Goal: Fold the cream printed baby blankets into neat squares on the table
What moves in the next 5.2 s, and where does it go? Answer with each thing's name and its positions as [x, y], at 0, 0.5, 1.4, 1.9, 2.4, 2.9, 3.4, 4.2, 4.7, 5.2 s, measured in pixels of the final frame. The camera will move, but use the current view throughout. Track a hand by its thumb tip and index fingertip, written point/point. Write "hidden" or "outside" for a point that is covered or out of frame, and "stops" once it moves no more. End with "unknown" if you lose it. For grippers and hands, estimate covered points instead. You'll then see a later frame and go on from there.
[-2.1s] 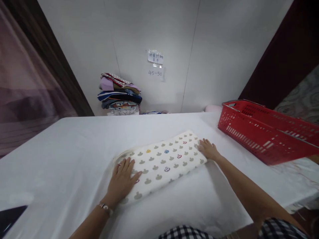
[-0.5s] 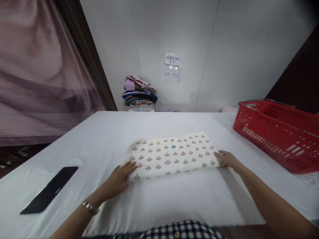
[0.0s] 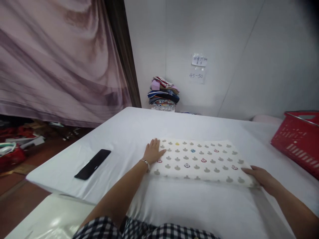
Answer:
cream printed baby blanket: [198, 161] [199, 161] [199, 158] [170, 153] [168, 150] [168, 156] [170, 158] [174, 156] stops
left hand: [165, 150]/[160, 141] [169, 147]/[164, 139] [192, 142]/[191, 140] [147, 136]/[161, 142] [155, 143]/[156, 142] [148, 148]/[147, 153] [148, 155]/[146, 158] [157, 142]/[157, 139] [151, 139]/[151, 143] [154, 151]/[151, 152]

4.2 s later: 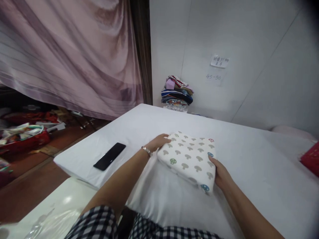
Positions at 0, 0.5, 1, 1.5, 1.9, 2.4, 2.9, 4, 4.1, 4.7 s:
cream printed baby blanket: [189, 159] [191, 160] [191, 158] [191, 163] [191, 161] [189, 162] [190, 163] [189, 159] [189, 158] [191, 137]
left hand: [172, 143]/[171, 139] [165, 139]/[165, 142] [168, 152]/[165, 152] [168, 152]/[165, 149] [167, 152]/[167, 149] [163, 150]/[164, 149] [165, 150]/[164, 149] [165, 151]/[164, 147] [165, 151]/[164, 145] [168, 129]/[170, 120]
right hand: [206, 157]/[202, 156] [219, 171]/[220, 164] [194, 179]/[190, 164] [187, 136]/[184, 129] [185, 132]/[184, 131] [180, 133]/[181, 134] [181, 132]/[181, 132] [184, 134]/[183, 134] [186, 134]/[183, 132] [207, 120]/[205, 114]

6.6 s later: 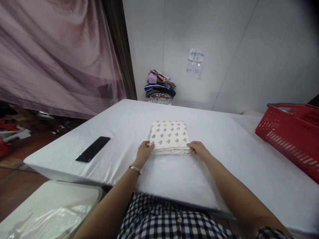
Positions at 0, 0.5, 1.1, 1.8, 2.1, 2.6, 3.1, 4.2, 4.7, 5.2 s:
left hand: [154, 144]/[150, 143] [158, 144]/[154, 138] [172, 140]/[171, 144] [171, 141]/[170, 145] [172, 142]/[171, 145] [174, 143]/[173, 145] [175, 144]/[174, 145] [177, 141]/[177, 142] [180, 147]/[183, 142] [180, 147]/[184, 143]
right hand: [187, 144]/[191, 147] [185, 134]/[189, 138] [189, 138]/[191, 141] [185, 133]/[188, 134] [185, 138]/[189, 135] [185, 141]/[190, 142] [187, 143]/[191, 142] [185, 145]/[189, 145] [190, 143]/[194, 146] [190, 142]/[192, 144]

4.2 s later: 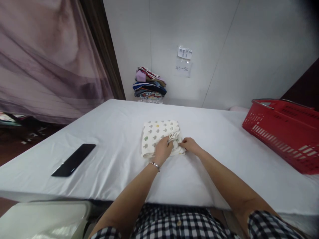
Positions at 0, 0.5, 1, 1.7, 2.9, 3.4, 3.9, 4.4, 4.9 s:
left hand: [171, 142]/[171, 143] [174, 147]/[177, 143] [174, 147]/[179, 143] [158, 150]/[164, 147] [143, 144]/[141, 139] [143, 145]/[142, 142] [143, 145]/[144, 145] [145, 149]/[145, 146] [147, 152]/[146, 144]
right hand: [180, 145]/[183, 145] [184, 143]/[188, 145] [184, 142]/[187, 144] [182, 145]/[184, 139] [179, 144]/[178, 135] [172, 151]/[172, 140] [168, 158]/[166, 145] [170, 146]/[170, 143] [168, 151]/[165, 146]

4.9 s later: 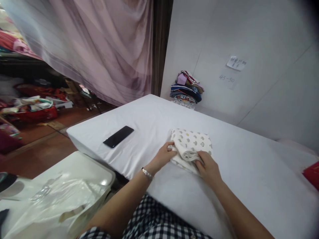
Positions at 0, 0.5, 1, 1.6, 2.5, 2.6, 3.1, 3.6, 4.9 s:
cream printed baby blanket: [191, 148] [190, 153] [188, 153] [186, 151] [187, 150] [188, 150] [189, 151] [189, 149] [186, 143]
left hand: [177, 154]/[176, 145] [166, 151]/[169, 153] [176, 129]/[173, 132] [176, 129]/[171, 127] [172, 145]/[166, 137] [173, 145]/[165, 138] [179, 147]/[172, 147] [180, 152]/[175, 144] [202, 147]/[198, 148]
right hand: [197, 162]/[194, 155] [190, 174]/[185, 168] [206, 137]/[206, 138] [207, 136]/[207, 135] [206, 174]/[205, 160] [206, 175]/[205, 161] [214, 162]/[211, 158] [210, 163]/[212, 155] [201, 158]/[202, 150]

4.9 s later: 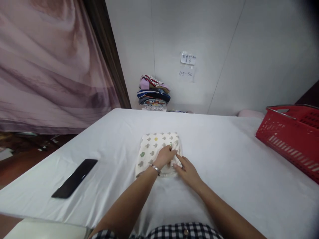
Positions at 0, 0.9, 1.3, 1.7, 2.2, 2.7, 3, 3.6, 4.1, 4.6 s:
left hand: [175, 151]/[172, 153] [176, 150]/[173, 153] [175, 150]/[172, 154] [172, 152]/[171, 154] [173, 151]/[172, 151] [179, 151]/[175, 152] [169, 146]/[166, 148] [171, 149]/[169, 150] [176, 152]/[173, 152] [172, 151]/[171, 151]
right hand: [176, 164]/[176, 154] [180, 155]/[181, 158] [181, 157]/[181, 160] [181, 158]/[178, 157] [181, 157]/[183, 160] [179, 158]/[179, 159] [183, 157]/[182, 155] [179, 153]/[180, 155] [179, 156]/[177, 154] [179, 138]/[178, 138]

